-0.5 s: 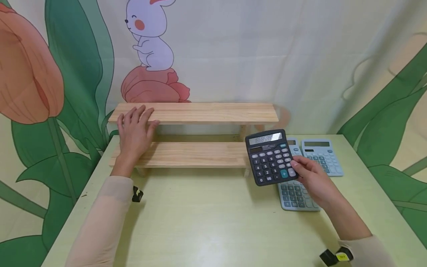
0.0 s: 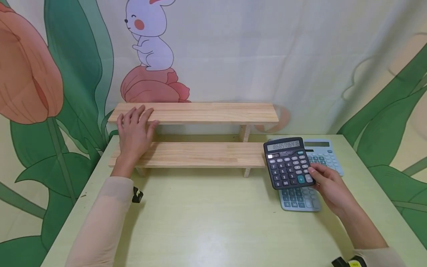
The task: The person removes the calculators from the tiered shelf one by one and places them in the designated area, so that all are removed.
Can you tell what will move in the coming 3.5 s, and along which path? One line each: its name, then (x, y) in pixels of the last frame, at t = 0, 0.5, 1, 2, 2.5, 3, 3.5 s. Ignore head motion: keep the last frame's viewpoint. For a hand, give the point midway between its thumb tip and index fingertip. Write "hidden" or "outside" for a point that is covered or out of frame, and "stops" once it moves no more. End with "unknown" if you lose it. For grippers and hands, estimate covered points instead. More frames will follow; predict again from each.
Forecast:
black calculator: (289, 163) (288, 160) (295, 161) (319, 166) (330, 172) (339, 177) hidden
right hand: (298, 163) (298, 161) (303, 161) (325, 169) (338, 174) (345, 177) unknown

